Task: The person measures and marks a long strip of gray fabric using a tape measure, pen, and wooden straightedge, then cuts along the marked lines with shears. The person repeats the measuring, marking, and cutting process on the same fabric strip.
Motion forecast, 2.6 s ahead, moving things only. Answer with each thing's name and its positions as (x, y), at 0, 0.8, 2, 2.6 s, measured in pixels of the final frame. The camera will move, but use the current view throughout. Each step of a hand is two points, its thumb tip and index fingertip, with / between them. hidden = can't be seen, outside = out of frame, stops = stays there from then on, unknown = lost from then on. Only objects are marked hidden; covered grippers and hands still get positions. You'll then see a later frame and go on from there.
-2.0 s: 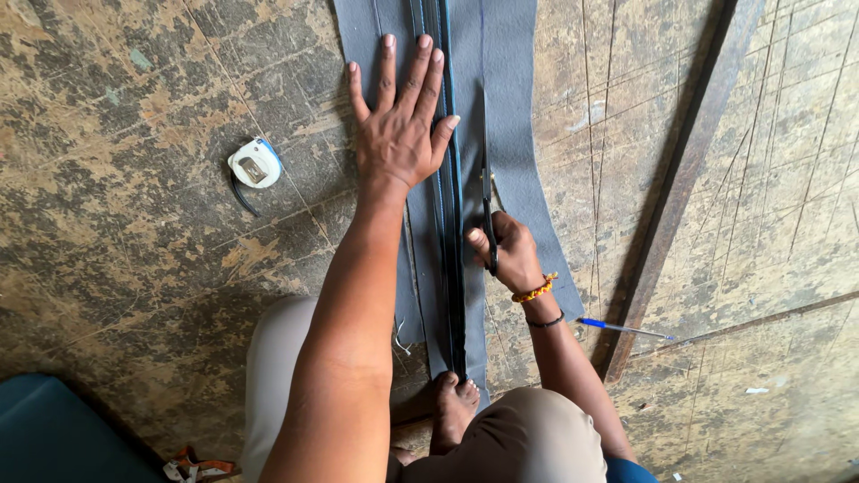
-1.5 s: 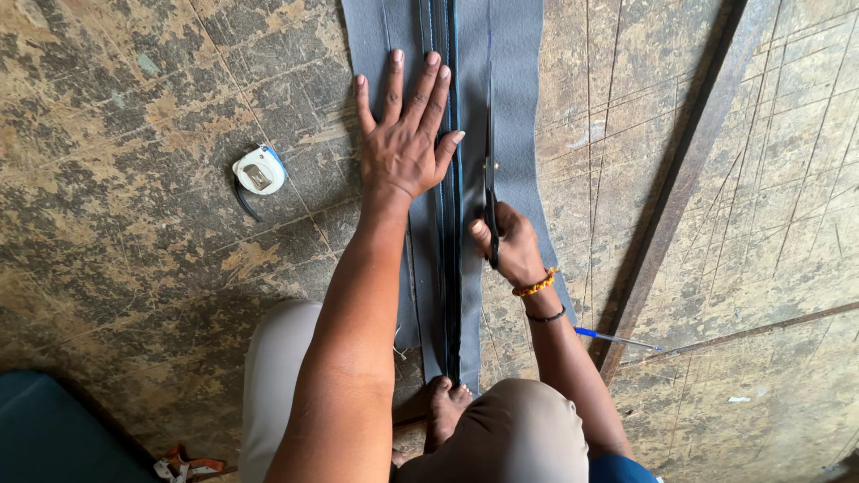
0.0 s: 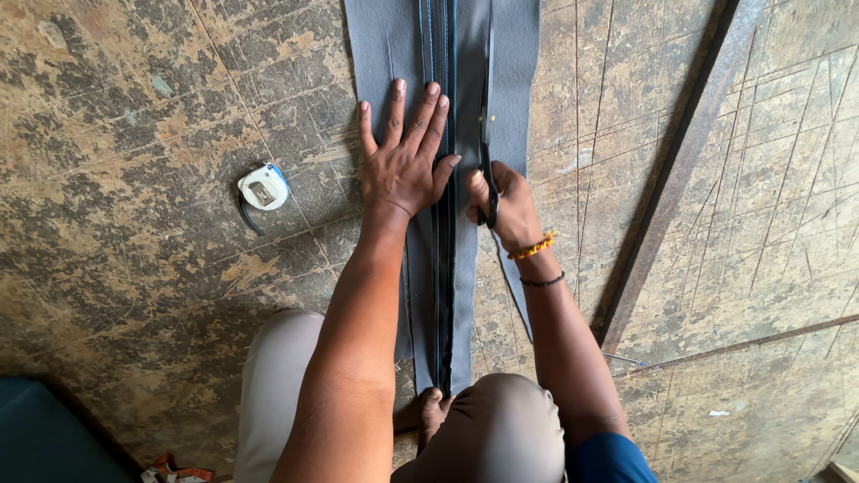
black-handled shears: (486, 140) (488, 142) (664, 369) (662, 372)
gray fabric strip with zipper: (447, 141) (446, 138) (422, 230) (436, 179)
left hand: (456, 155)/(442, 96) (456, 151)/(441, 93) (394, 305)/(389, 266) (373, 276)/(376, 271)
right hand: (468, 176)/(477, 192) (467, 184)/(486, 198) (639, 356)/(645, 361) (458, 354)/(469, 362)

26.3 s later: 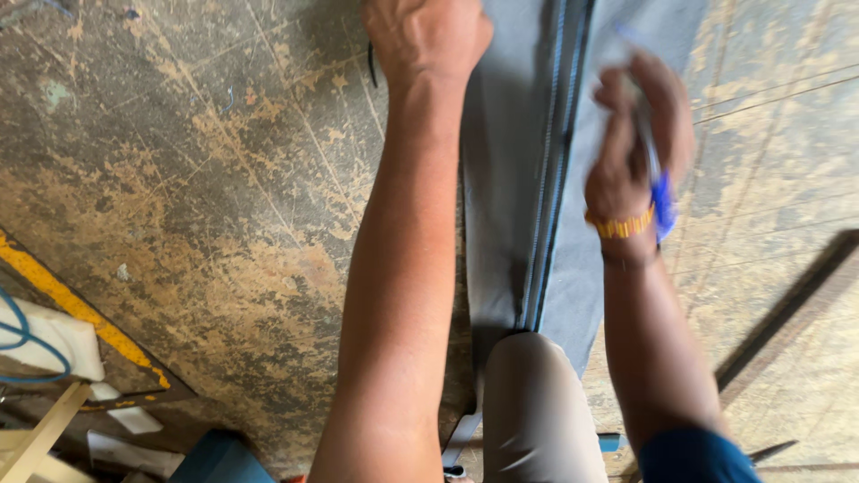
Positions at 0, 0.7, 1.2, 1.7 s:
white and blue tape measure: hidden (346, 238) (345, 286) (348, 286)
blue-capped pen: (648, 141) (675, 203) hidden hidden
left hand: (454, 0)/(452, 6) (350, 232)/(327, 214) (416, 277)/(374, 248) (491, 289)/(465, 241)
right hand: (627, 99)/(636, 72) (662, 187)/(697, 153) unknown

